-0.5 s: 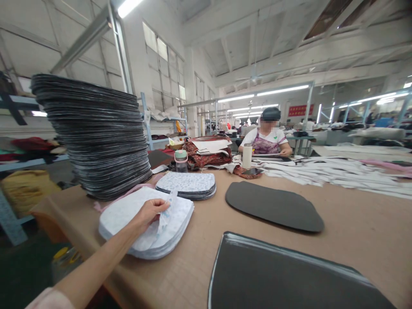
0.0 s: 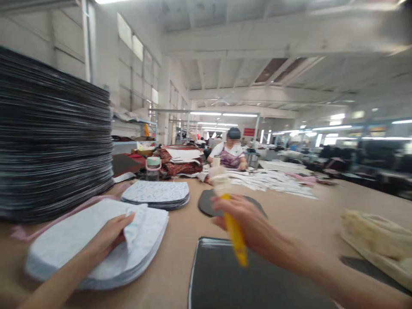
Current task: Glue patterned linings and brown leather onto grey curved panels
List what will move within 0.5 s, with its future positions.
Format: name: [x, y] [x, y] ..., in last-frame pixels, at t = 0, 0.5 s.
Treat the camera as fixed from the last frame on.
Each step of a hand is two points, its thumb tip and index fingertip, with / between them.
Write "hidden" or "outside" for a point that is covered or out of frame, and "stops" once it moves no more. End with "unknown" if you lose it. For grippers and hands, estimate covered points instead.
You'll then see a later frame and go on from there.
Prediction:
yellow-handled glue brush: [230, 220] [159, 216]
blue sea-patterned lining sheet: [103, 236] [112, 233]
right hand: [194, 222]/[198, 217] [148, 225]/[150, 222]

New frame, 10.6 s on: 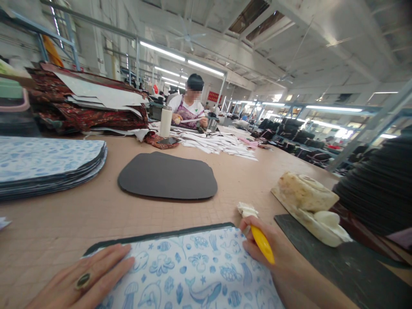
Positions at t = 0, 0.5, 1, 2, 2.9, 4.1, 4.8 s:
yellow-handled glue brush: [257, 233] [263, 229] [280, 262] outside outside outside outside
blue sea-patterned lining sheet: [190, 282] [189, 295] outside hidden outside outside outside
right hand: [248, 245]/[241, 234] [250, 234]/[249, 228] [260, 277]/[261, 264] outside outside outside outside

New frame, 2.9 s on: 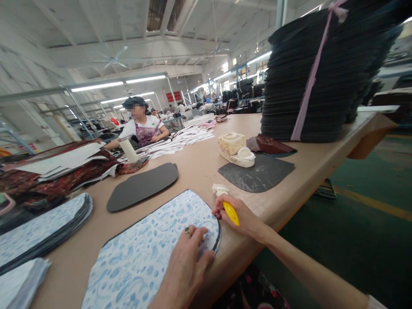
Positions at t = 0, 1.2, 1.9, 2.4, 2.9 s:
left hand: [207, 252]/[211, 238] [204, 243]/[210, 243] [196, 238]/[202, 245] [199, 243]/[208, 248] [208, 255]/[214, 247]

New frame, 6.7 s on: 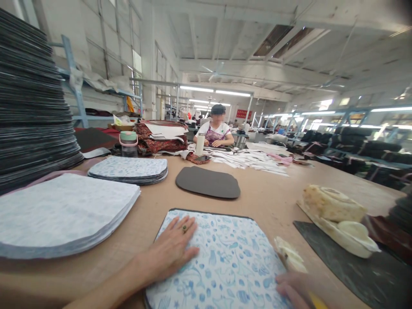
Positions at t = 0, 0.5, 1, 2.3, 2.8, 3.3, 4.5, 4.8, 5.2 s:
yellow-handled glue brush: hidden [221, 228] [271, 235] [249, 235] [252, 240] [254, 231] [238, 162] [288, 203] [347, 301]
blue sea-patterned lining sheet: [218, 262] [212, 253] [214, 254] [264, 283] stops
brown leather panel with grey backing: [208, 182] [208, 182] [208, 182] [208, 182] [208, 182] [208, 182] [208, 160] [204, 200] [215, 239]
left hand: [197, 251]/[199, 227] [186, 243]/[184, 221] [185, 241]/[186, 218] unknown

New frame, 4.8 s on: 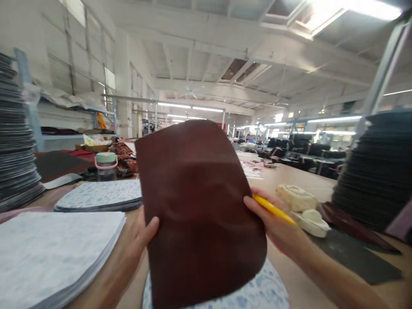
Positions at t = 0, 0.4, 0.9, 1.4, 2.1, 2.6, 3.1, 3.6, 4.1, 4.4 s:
yellow-handled glue brush: [265, 204] [317, 274] [317, 260] [336, 269] [329, 261] [328, 261] [283, 250] [263, 209] [275, 238] [277, 230]
brown leather panel with grey backing: [200, 215] [212, 252] [219, 256] [215, 247] [215, 246] [216, 247] [212, 250] stops
left hand: [161, 214]/[157, 201] [195, 237]/[192, 223] [252, 248]/[244, 229] [251, 254]/[251, 234] [249, 251]/[254, 238] [255, 242]/[244, 226] [253, 241]/[242, 226] [247, 243]/[241, 225] [251, 241]/[241, 224] [250, 242]/[242, 223]
right hand: [243, 197]/[235, 190] [291, 260]/[288, 261] [306, 242]/[293, 234] [327, 248]/[300, 236] [321, 245]/[297, 241] [307, 246]/[295, 241] [270, 243]/[262, 244] [257, 212]/[255, 216] [265, 238]/[266, 245] [266, 230]/[269, 238]

